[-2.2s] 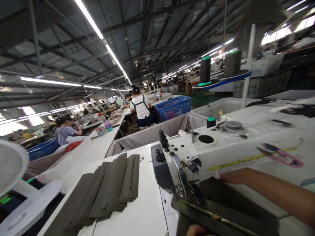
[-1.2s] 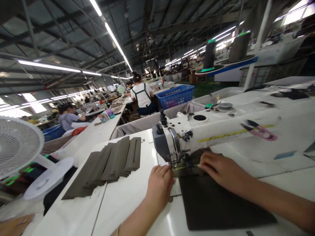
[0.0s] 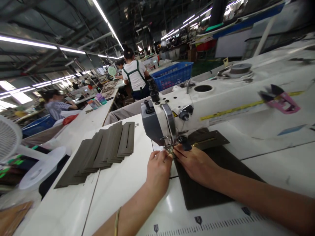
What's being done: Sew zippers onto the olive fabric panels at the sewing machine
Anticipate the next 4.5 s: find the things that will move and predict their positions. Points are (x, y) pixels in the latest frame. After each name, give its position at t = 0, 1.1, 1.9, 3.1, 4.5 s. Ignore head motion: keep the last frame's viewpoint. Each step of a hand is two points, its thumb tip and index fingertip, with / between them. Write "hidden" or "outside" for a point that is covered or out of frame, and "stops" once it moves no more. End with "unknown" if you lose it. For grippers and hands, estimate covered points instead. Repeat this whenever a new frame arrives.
olive fabric panel with gold zipper: (212, 174) (208, 167) (195, 190) (209, 187) (205, 191)
left hand: (171, 158)/(172, 157) (167, 154)/(170, 156) (174, 190)/(178, 183) (171, 185)/(175, 190) (170, 164)/(177, 161)
right hand: (181, 158)/(171, 154) (177, 153)/(167, 152) (196, 181)/(198, 195) unknown

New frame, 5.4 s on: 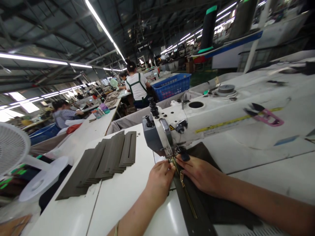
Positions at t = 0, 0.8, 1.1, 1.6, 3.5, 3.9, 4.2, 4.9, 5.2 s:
olive fabric panel with gold zipper: (207, 195) (207, 188) (206, 184) (197, 174) (192, 170) (194, 165) (193, 162) (189, 160) (190, 157)
left hand: (175, 172)/(178, 168) (177, 185)/(180, 181) (177, 179)/(179, 177) (175, 173)/(179, 170) (170, 185)/(178, 170) (174, 181)/(179, 178) (174, 176)/(179, 173) (172, 171)/(171, 172) (169, 170)/(171, 172)
right hand: (185, 171)/(174, 163) (208, 222)/(189, 214) (204, 214)/(187, 206) (194, 193)/(179, 189) unknown

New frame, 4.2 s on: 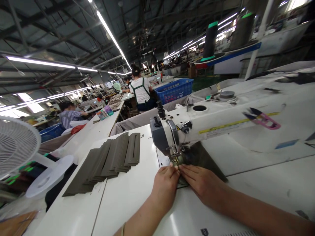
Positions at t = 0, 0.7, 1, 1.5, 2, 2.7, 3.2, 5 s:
olive fabric panel with gold zipper: (197, 163) (193, 161) (193, 158) (196, 162) (198, 161) (195, 158) (193, 157) (214, 173)
left hand: (178, 175)/(183, 172) (175, 171)/(175, 172) (173, 170)/(175, 171) (175, 176)/(179, 174) (179, 174)/(184, 174) (174, 174)/(178, 172) (174, 164)/(175, 168) (169, 165)/(184, 172)
right hand: (192, 179)/(178, 173) (200, 171)/(194, 164) (207, 163)/(212, 171) (192, 180)/(180, 174) (191, 176)/(180, 173) (189, 170)/(178, 168) (180, 168)/(176, 163) unknown

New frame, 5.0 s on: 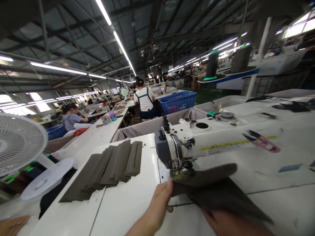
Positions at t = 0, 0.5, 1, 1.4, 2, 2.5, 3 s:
olive fabric panel with gold zipper: (217, 191) (209, 199) (215, 201) (213, 201) (210, 198) (208, 195) (207, 190)
left hand: (171, 178)/(186, 187) (220, 229)/(226, 219) (177, 188)/(180, 185) (177, 182)/(179, 182) (176, 178)/(179, 180) (173, 176)/(177, 180) (173, 177)/(177, 181)

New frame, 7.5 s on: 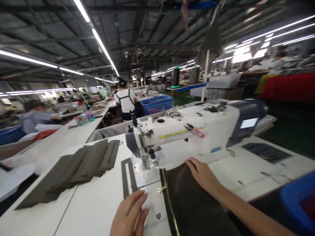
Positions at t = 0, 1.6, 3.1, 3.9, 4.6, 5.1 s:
olive fabric panel with gold zipper: (192, 203) (183, 192) (175, 193) (168, 193) (174, 188) (173, 179)
olive slotted facing strip: (129, 178) (129, 178) (129, 178) (136, 216) (157, 199) (152, 188)
right hand: (187, 160)/(185, 165) (191, 175)/(196, 182) (161, 194)/(157, 191) (159, 186)/(151, 173) (161, 190)/(150, 175) (151, 183)/(148, 172)

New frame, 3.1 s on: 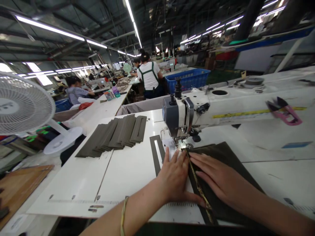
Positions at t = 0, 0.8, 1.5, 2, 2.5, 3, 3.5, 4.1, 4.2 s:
olive fabric panel with gold zipper: (221, 184) (207, 179) (217, 177) (214, 166) (218, 166) (213, 171) (206, 157) (207, 159) (208, 160)
olive slotted facing strip: (158, 155) (168, 190) (192, 181) (185, 169) (187, 166) (190, 175) (186, 164) (187, 166) (188, 167)
left hand: (209, 207)/(191, 155) (159, 180)/(164, 175) (182, 167)/(185, 165) (177, 165)/(181, 165) unknown
right hand: (200, 179)/(193, 174) (193, 169)/(185, 154) (196, 173)/(184, 156) (186, 165)/(182, 152) (189, 163)/(185, 151) (195, 173)/(183, 156) (193, 163)/(180, 148) stops

